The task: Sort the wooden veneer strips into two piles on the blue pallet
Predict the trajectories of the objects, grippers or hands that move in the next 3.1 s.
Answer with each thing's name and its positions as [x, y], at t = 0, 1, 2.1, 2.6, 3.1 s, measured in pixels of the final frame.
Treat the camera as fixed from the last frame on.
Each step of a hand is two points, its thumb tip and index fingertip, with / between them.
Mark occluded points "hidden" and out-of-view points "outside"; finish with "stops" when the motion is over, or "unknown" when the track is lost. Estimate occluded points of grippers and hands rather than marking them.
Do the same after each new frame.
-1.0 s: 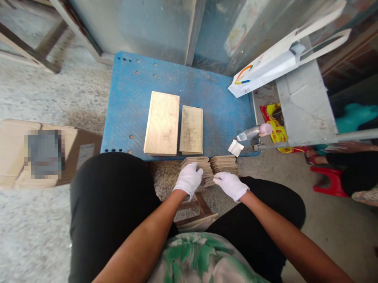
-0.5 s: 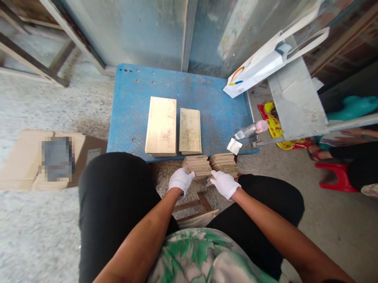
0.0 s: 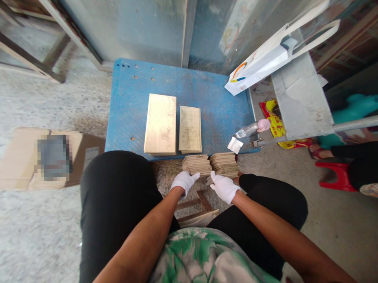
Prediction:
light wooden veneer strip: [201, 176] [202, 182] [210, 162] [208, 129] [192, 128]
right hand: [212, 185]/[212, 173] [210, 185]/[212, 184] unknown

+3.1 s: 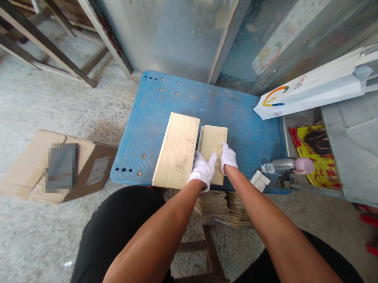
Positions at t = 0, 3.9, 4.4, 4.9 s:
light wooden veneer strip: hidden [212, 213] [214, 218] [216, 224]
right hand: [223, 142]/[218, 148] [222, 215]/[224, 212] [223, 223]/[225, 220] [221, 228]/[222, 222]

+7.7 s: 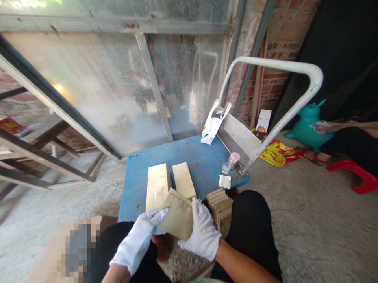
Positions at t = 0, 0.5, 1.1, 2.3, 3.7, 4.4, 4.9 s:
light wooden veneer strip: [179, 215] [186, 202] [178, 179] [174, 180] [178, 179] stops
left hand: [172, 210]/[168, 221] [170, 206]/[175, 218] unknown
right hand: [180, 246]/[196, 200] [186, 227]/[203, 197] [176, 185]/[197, 171] [176, 183]/[192, 174] [208, 217]/[215, 208] [201, 233]/[203, 215] [200, 230]/[202, 214]

